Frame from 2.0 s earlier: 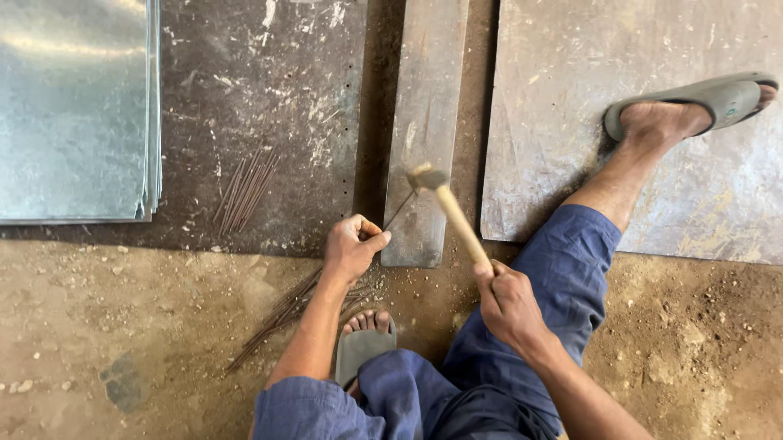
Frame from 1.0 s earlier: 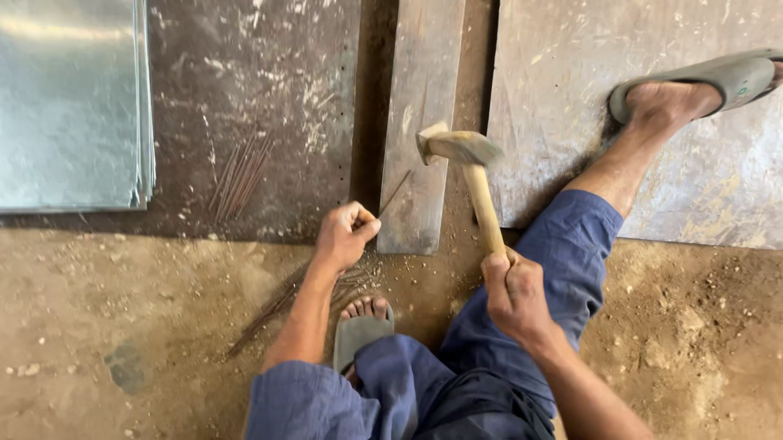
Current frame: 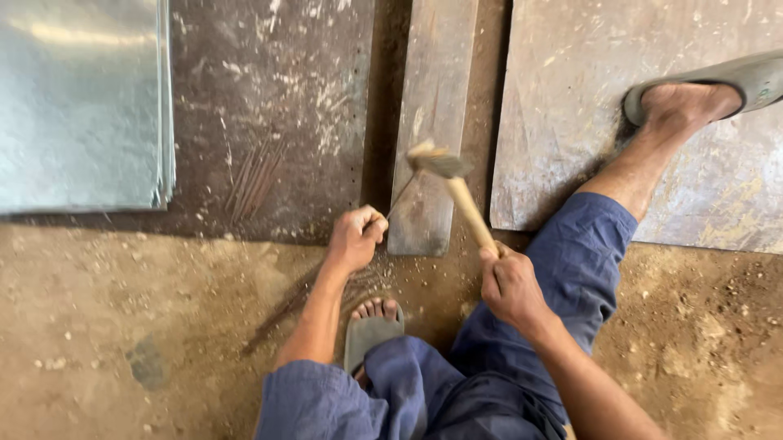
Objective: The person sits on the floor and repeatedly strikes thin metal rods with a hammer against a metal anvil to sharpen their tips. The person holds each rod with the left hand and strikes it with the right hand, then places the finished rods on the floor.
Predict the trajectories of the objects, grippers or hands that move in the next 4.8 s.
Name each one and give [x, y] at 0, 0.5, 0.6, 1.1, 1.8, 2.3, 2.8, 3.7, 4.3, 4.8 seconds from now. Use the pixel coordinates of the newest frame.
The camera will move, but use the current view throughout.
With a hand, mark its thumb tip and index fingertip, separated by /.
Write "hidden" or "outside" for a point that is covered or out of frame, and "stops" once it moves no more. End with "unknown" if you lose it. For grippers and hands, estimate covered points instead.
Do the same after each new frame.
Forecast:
wooden-handled hammer: [464, 200] [447, 216] [445, 214] [456, 225] [460, 234] [455, 226] [450, 216] [466, 192] [449, 209] [478, 196]
thin rusty metal rod: [400, 196] [396, 204] [396, 203] [324, 196] [219, 186] stops
thin rusty metal rod: hidden hidden hidden hidden hidden hidden [299, 267] [407, 193] [399, 201] [409, 191]
left hand: [381, 221]/[381, 227] [386, 217]/[383, 220] [385, 215]/[382, 217] [288, 195]/[292, 199] [295, 309]/[285, 296] [306, 287]/[303, 286] [289, 280]/[288, 282] [391, 217]/[388, 217] stops
right hand: [484, 244]/[493, 271] [475, 259]/[488, 278] [473, 263]/[484, 280] [481, 267]/[493, 289] [473, 278]/[485, 304] [470, 272]/[475, 284] [451, 242]/[454, 250] [484, 247]/[493, 269] [480, 267]/[490, 285] [497, 242]/[497, 261]

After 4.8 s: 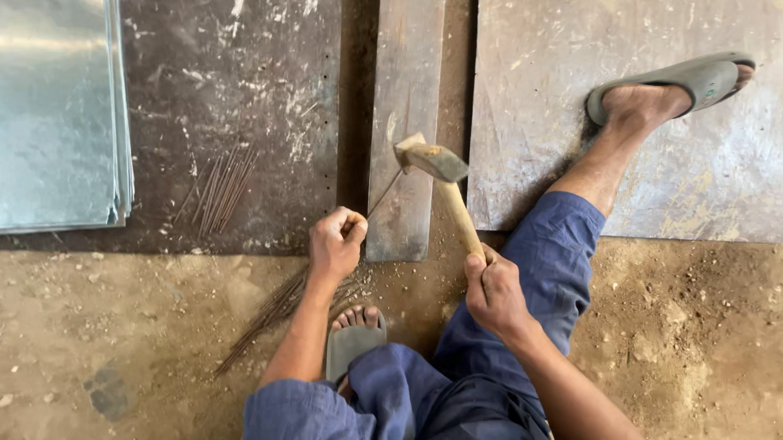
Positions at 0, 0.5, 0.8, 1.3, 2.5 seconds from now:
wooden-handled hammer: [451, 198] [444, 183] [435, 187] [438, 196] [433, 207]

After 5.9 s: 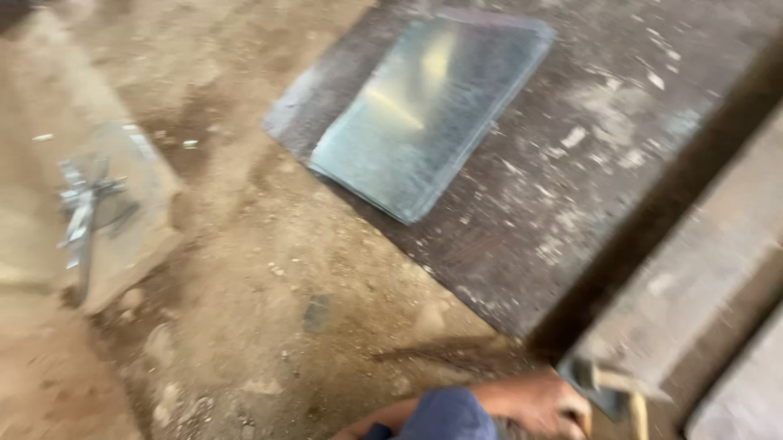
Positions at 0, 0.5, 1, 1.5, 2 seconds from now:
wooden-handled hammer: hidden [646, 437] [694, 400] [669, 385] [687, 384]
left hand: [586, 434]/[581, 424] [581, 359]/[574, 354] [586, 360]/[577, 356] [583, 359]/[576, 356] [578, 357]/[573, 355]

